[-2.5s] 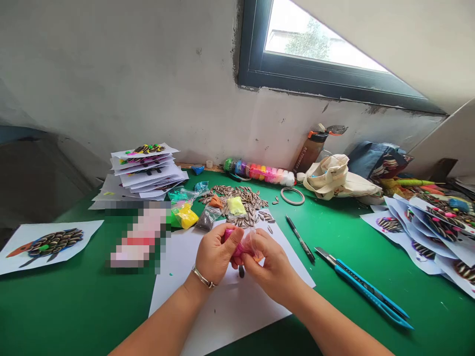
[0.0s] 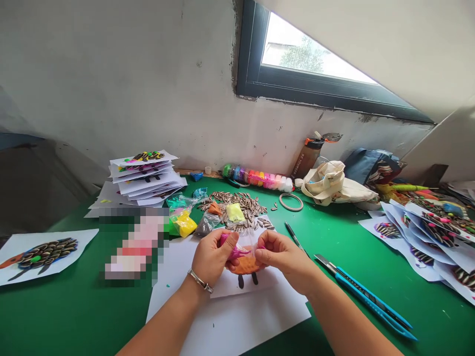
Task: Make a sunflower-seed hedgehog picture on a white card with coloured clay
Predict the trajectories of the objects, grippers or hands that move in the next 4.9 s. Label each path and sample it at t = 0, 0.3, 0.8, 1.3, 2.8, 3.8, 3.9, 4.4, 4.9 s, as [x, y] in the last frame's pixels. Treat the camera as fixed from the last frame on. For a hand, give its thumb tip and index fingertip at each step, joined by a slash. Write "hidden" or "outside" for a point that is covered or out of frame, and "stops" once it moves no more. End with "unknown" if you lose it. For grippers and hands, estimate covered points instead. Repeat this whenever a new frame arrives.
bag of magenta clay: [234, 249] [222, 240] [219, 236] [219, 235] stops
left hand: [241, 232]/[236, 240] [227, 222]/[224, 231] [222, 217]/[219, 226] stops
right hand: [256, 252]/[262, 252] [262, 238]/[260, 242] [263, 234]/[264, 248] [264, 235]/[265, 241] [266, 233]/[260, 231] [264, 231]/[259, 236] [264, 232]/[260, 242] [259, 237]/[258, 244] [258, 242]/[254, 244]

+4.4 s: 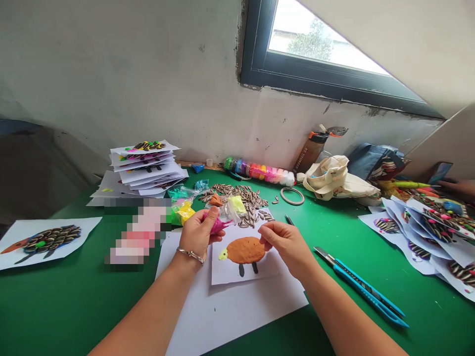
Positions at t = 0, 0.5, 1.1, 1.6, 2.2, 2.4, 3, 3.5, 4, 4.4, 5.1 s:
left hand: [221, 207]/[217, 216] [222, 207]/[218, 216] [220, 206]/[218, 216] [215, 204]/[215, 215] [211, 203]/[212, 214] [212, 203]/[212, 216] [212, 204]/[214, 216] [213, 205]/[213, 218] [213, 204]/[214, 216] [214, 204]/[215, 216] [223, 207]/[226, 219]
right hand: [260, 228]/[258, 235] [259, 234]/[254, 235] [260, 235]/[253, 231] [257, 233]/[250, 231] [226, 247]/[219, 250] [225, 248]/[216, 251] [231, 252]/[215, 257] [228, 252]/[215, 257] [231, 249]/[218, 255] [231, 249]/[219, 254] [240, 226]/[237, 233]

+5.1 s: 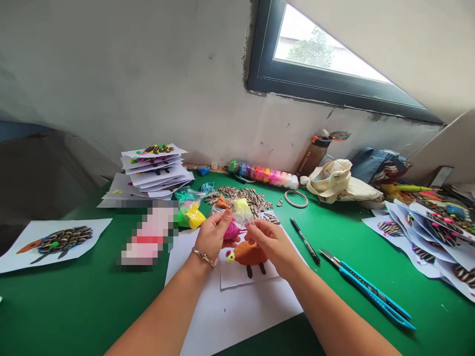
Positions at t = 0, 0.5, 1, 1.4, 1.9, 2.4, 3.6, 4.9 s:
bag of magenta clay: [232, 229] [233, 220] [221, 212] stops
striped sunflower seed: hidden hidden hidden hidden hidden hidden [267, 234] [240, 256]
left hand: [233, 209]/[234, 221] [229, 208]/[228, 211] [224, 213]/[225, 215] [240, 235]/[245, 235] [232, 233]/[240, 232] [231, 234]/[239, 232] [234, 239]/[238, 245] [237, 247]/[240, 243]
right hand: [249, 228]/[246, 235] [252, 216]/[247, 224] [273, 227]/[266, 227] [274, 237]/[263, 230] [261, 226]/[260, 231] [269, 230]/[264, 235] [270, 234]/[267, 234] [245, 253]/[242, 261]

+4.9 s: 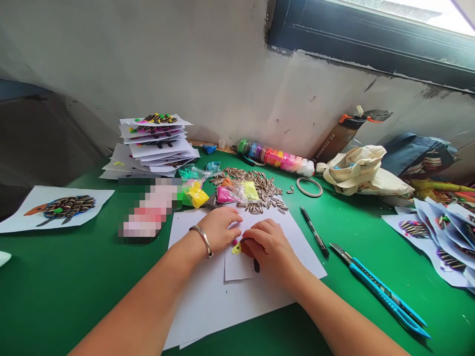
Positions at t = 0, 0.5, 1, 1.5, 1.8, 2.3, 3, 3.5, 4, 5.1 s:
striped sunflower seed: hidden hidden hidden hidden hidden hidden [252, 235] [251, 236] [246, 241] [243, 243]
left hand: [239, 230]/[243, 226] [240, 233]/[242, 231] [240, 232]/[242, 232] [238, 226]/[243, 228] [237, 225]/[242, 230] [237, 226]/[240, 232] [243, 233]/[244, 228] [245, 239]/[245, 234] [240, 233]/[244, 224] [239, 240]/[240, 235]
right hand: [248, 238]/[244, 245] [245, 239]/[242, 246] [252, 236]/[249, 243] [263, 222]/[256, 223] [257, 212]/[254, 217] [257, 212]/[254, 216] [260, 236]/[252, 238] [263, 239]/[253, 240] [254, 241]/[244, 243] [247, 241]/[241, 248]

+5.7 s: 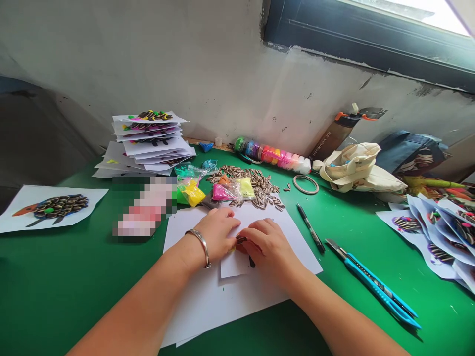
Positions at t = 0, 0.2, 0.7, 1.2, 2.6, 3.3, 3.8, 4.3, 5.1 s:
left hand: [236, 238]/[238, 235] [237, 239]/[237, 235] [236, 238]/[236, 237] [236, 239]/[236, 235] [237, 227]/[238, 228] [238, 240]/[239, 230] stops
right hand: [245, 239]/[241, 243] [247, 239]/[245, 242] [250, 236]/[244, 241] [252, 237]/[242, 239] [282, 213]/[279, 215] [252, 243]/[241, 251] [246, 242]/[238, 249] [244, 244]/[240, 252] [251, 244]/[248, 253]

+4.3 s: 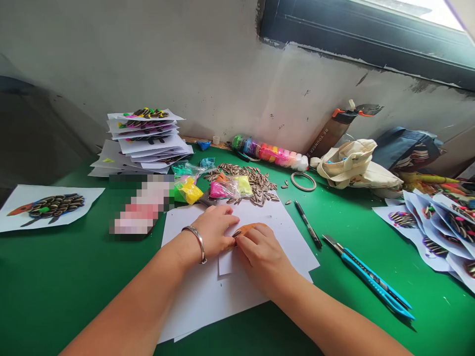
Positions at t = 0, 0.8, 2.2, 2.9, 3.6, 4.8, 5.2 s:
striped sunflower seed: hidden hidden hidden [277, 196] [245, 225] [242, 230] [243, 229]
right hand: [241, 241]/[237, 248] [248, 241]/[245, 250] [278, 200]/[271, 203] [281, 199]/[275, 200] [252, 223]/[245, 229] [246, 231]/[245, 238] [251, 228]/[249, 238]

